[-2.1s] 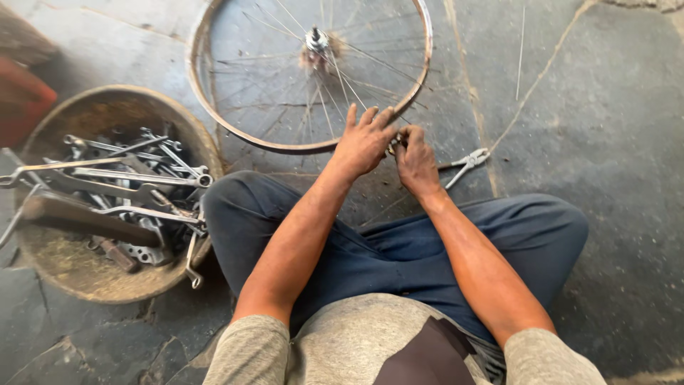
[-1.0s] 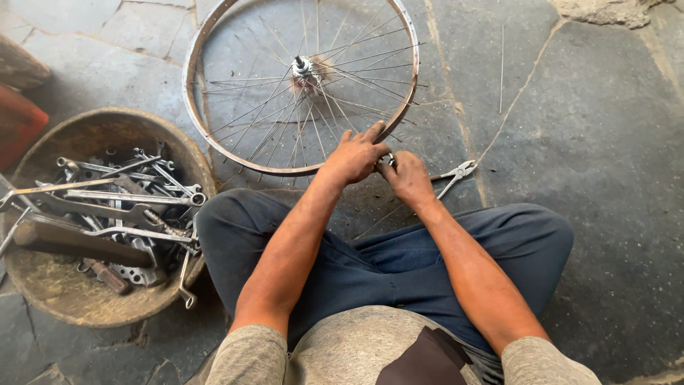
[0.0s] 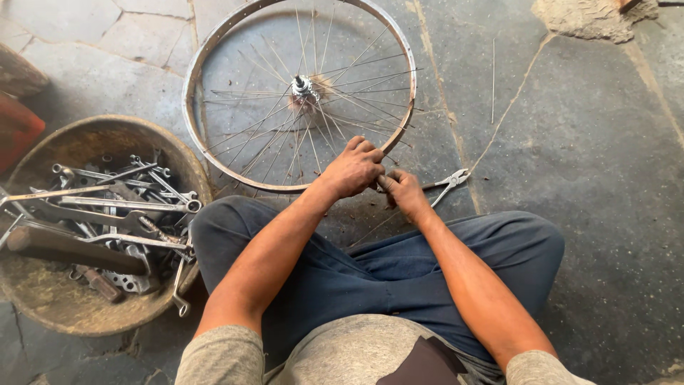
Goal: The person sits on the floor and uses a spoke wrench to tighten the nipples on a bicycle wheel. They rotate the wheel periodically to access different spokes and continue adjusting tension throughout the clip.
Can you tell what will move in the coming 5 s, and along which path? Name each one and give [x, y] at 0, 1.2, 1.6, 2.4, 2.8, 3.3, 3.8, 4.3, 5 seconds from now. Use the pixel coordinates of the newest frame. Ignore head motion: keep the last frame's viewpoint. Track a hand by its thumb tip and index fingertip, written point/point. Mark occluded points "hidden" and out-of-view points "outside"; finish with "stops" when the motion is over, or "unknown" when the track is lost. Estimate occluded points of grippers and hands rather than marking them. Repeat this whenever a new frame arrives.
metal spoked bicycle wheel: [301, 92] [323, 93] [313, 98] [310, 106] [308, 106] [292, 106] [288, 107] [291, 108] [296, 108]
small round spoke wrench: [382, 183] [432, 168] [393, 184] [430, 175] [435, 177] [384, 194] [368, 188] [372, 190] [379, 190]
left hand: [375, 183]/[377, 177] [378, 175]/[380, 155] [391, 187]/[386, 179] [364, 187]/[356, 177] [368, 202]/[357, 190] [343, 191]/[325, 186] [330, 199]/[314, 188] [333, 200]/[317, 192] [336, 201]/[323, 195]
right hand: [378, 176]/[381, 185] [424, 169]/[428, 167] [392, 188]/[386, 180] [433, 168]/[430, 169] [435, 169]/[432, 172] [386, 188]/[381, 189] [371, 186]/[364, 179] [374, 185]/[374, 177] [386, 191]/[387, 187]

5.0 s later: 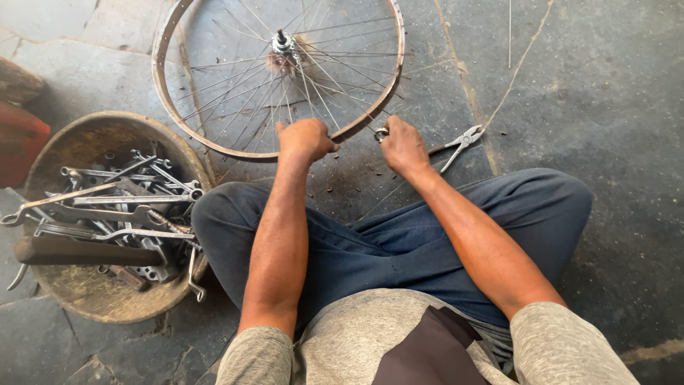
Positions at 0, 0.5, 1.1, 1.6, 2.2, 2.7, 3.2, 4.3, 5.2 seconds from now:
metal spoked bicycle wheel: [280, 51] [277, 55] [272, 61] [268, 62] [276, 65] [275, 71] [280, 75] [284, 77] [282, 84]
small round spoke wrench: [383, 135] [377, 131] [373, 142] [371, 141] [371, 146] [371, 153] [377, 160] [400, 138] [378, 149]
left hand: [336, 149]/[323, 146] [358, 139]/[359, 119] [361, 139]/[362, 139] [358, 139]/[360, 138] [361, 140]/[366, 138] [365, 159]/[375, 142] [367, 158]/[370, 154] [367, 158]/[370, 160] [376, 152]/[364, 151]
right hand: [390, 134]/[391, 130] [379, 134]/[379, 129] [374, 145]/[379, 139] [381, 129]/[375, 143] [375, 133]/[368, 151] [364, 163]/[378, 158] [379, 144]/[369, 171] [399, 136]/[393, 137] [383, 157]/[376, 139]

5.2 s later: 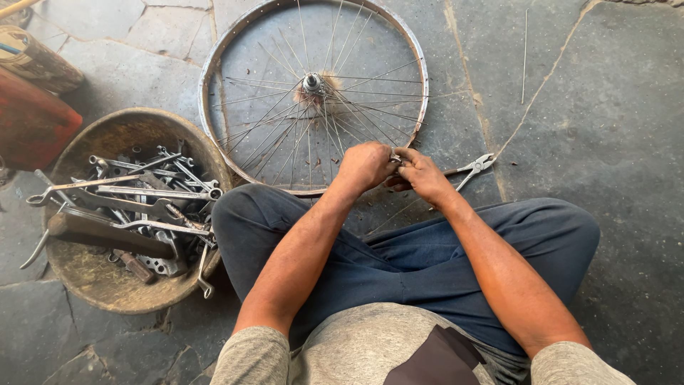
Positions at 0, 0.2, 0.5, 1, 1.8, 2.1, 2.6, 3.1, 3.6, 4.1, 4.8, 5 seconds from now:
small round spoke wrench: [397, 160] [396, 161] [397, 161] [401, 166] [430, 153] [427, 161] [397, 159] stops
left hand: [394, 163]/[383, 161] [392, 162]/[382, 161] [386, 162]/[382, 161] [390, 157]/[385, 155] [383, 171]/[381, 160] [383, 163]/[383, 163] [381, 147]/[382, 147] stops
right hand: [401, 168]/[395, 151] [398, 167]/[390, 152] [395, 168]/[388, 153] [403, 157]/[396, 153] [431, 148]/[433, 141] [428, 154]/[425, 150] [400, 154]/[395, 149] [403, 160]/[398, 155] [406, 154]/[401, 150] stops

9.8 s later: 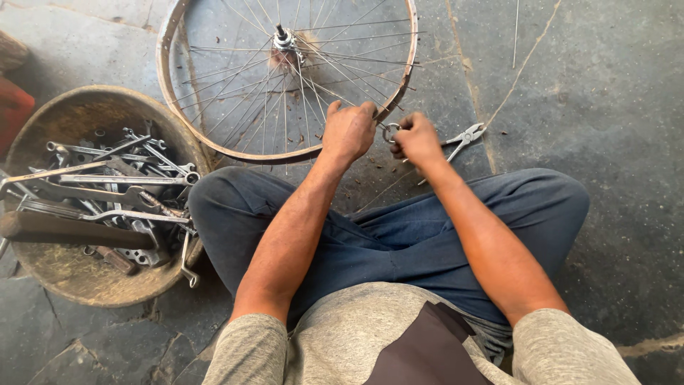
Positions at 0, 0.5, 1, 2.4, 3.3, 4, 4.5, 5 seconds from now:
metal spoked bicycle wheel: [286, 50] [284, 48] [279, 48] [280, 55] [284, 57] [293, 58] [289, 59] [288, 67]
left hand: [371, 121]/[369, 119] [377, 126]/[384, 113] [375, 124]/[381, 124] [377, 138]/[387, 130] [384, 141]/[389, 134] [383, 139]/[388, 135] [373, 137]/[389, 130] [380, 156]/[380, 144]
right hand: [397, 136]/[399, 129] [401, 128]/[404, 120] [392, 127]/[397, 121] [399, 121]/[377, 151] [394, 141]/[399, 138] [395, 123]/[381, 150] [389, 140]/[393, 138] [401, 122]/[395, 124]

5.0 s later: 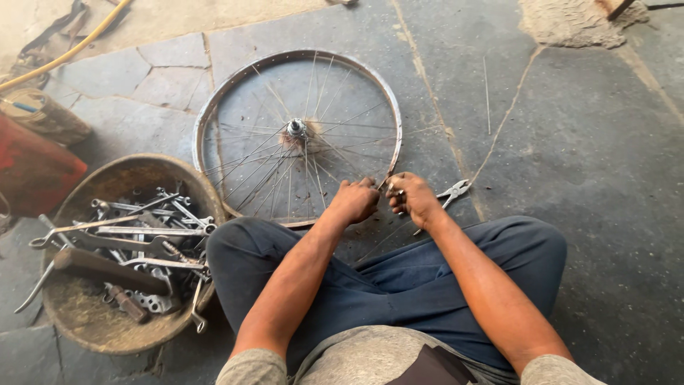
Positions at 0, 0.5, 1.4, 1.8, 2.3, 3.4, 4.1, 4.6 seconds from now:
metal spoked bicycle wheel: [297, 136] [294, 135] [294, 135] [294, 133] [295, 132] [294, 116] stops
small round spoke wrench: [394, 190] [390, 191] [405, 178] [405, 186] [394, 200] [370, 199] [371, 206] [370, 197]
left hand: [377, 209]/[377, 198] [388, 199]/[390, 195] [350, 206]/[356, 197] [346, 205]/[339, 199] [347, 207]/[346, 205] [349, 182]/[347, 183] [346, 176]/[347, 174] [348, 176]/[346, 173]
right hand: [393, 178]/[389, 181] [387, 188]/[386, 176] [402, 168]/[399, 166] [403, 179]/[401, 176] [390, 197]/[389, 194] [365, 177]/[362, 190] [364, 191]/[364, 204] [372, 189]/[368, 186]

